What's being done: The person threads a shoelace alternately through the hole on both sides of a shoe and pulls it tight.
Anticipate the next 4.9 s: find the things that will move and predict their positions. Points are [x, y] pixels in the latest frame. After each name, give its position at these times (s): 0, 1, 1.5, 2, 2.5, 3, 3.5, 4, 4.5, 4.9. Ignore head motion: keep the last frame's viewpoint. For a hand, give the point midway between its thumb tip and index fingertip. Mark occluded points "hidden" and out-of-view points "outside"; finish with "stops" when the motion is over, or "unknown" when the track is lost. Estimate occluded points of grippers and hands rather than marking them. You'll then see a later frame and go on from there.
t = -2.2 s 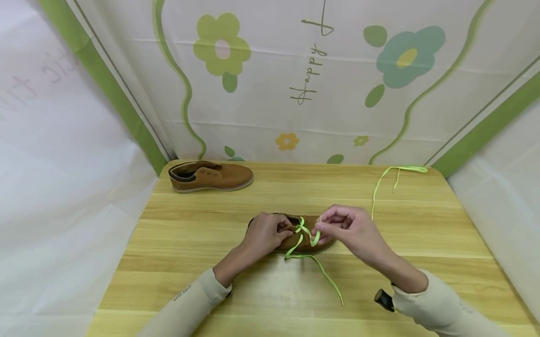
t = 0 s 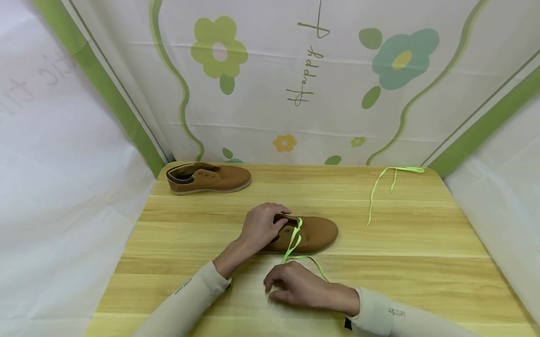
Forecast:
right hand: [268, 296] [313, 275] [323, 290] [326, 298] [321, 288] [325, 257] [321, 231] [313, 215] [304, 213] [301, 216]

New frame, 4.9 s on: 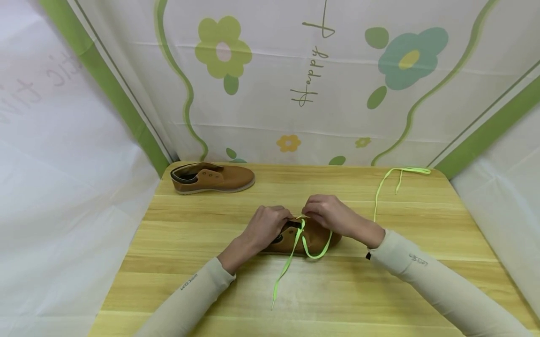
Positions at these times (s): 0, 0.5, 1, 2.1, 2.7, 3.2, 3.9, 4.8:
right hand: [305, 217] [301, 219] [298, 220] [294, 221] [299, 218] [311, 210] [342, 192] [378, 180]

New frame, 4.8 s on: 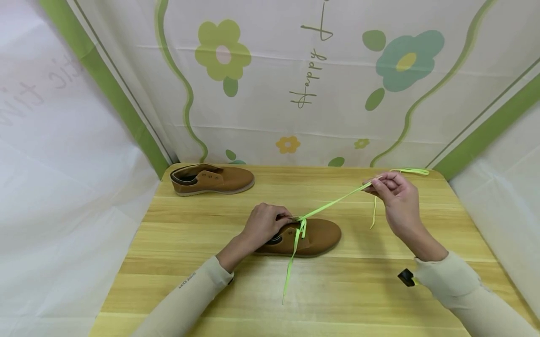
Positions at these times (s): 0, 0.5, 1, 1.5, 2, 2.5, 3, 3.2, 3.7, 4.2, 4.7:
neon green shoelace: [302, 226] [302, 226] [302, 225] [303, 227] [303, 228] [302, 228] [302, 228] [302, 228] [302, 230] [298, 236] [297, 238]
left hand: [293, 222] [293, 223] [293, 222] [293, 223] [289, 216] [286, 238] [285, 240] [285, 240] [285, 242] [291, 243] [289, 245]
right hand: [376, 180] [381, 183] [378, 186] [366, 187] [350, 195] [333, 205] [316, 215] [313, 219] [304, 223] [295, 229] [293, 231]

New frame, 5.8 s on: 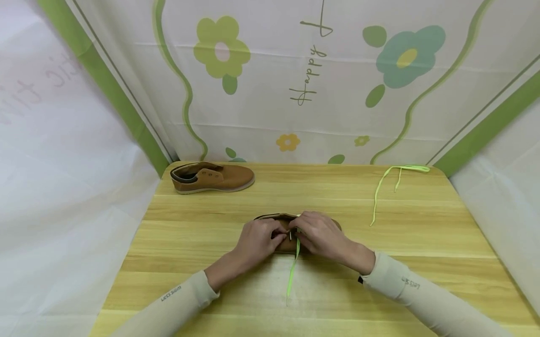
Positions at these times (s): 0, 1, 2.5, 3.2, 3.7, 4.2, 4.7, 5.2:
neon green shoelace: [298, 240] [298, 238] [301, 227] stops
left hand: [286, 238] [287, 237] [287, 237] [287, 236] [287, 232] [286, 222] stops
right hand: [293, 232] [294, 232] [364, 210] [362, 209] [337, 223] [300, 252] [279, 275] [274, 285]

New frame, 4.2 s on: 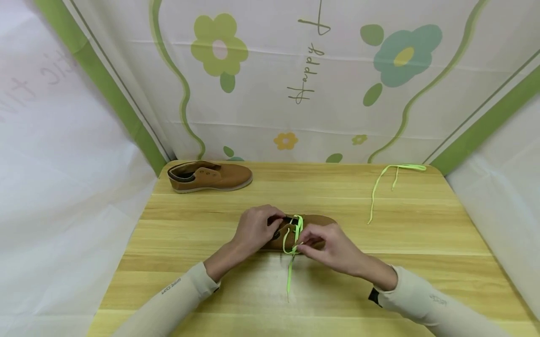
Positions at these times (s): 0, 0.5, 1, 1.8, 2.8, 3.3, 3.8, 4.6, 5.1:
right hand: [298, 250] [277, 274] [273, 283] [285, 291] [288, 265] [298, 229] [296, 228] [295, 223] [289, 218]

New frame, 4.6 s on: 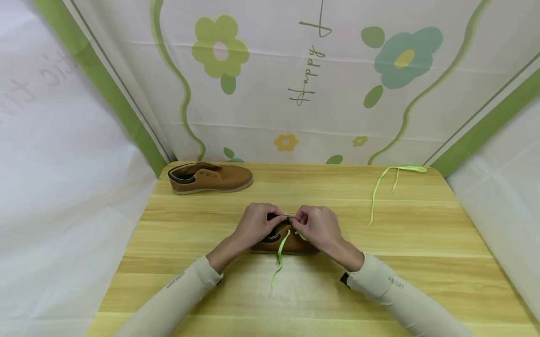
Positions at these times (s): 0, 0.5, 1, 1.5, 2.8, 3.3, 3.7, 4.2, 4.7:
neon green shoelace: [289, 232] [294, 232] [296, 231] [296, 227] stops
left hand: [286, 220] [284, 221] [284, 221] [284, 222] [284, 220] [285, 220] [285, 221] [285, 221] [271, 220]
right hand: [295, 224] [289, 220] [286, 220] [295, 209] [341, 197] [340, 221] [339, 225] [331, 224] [323, 232]

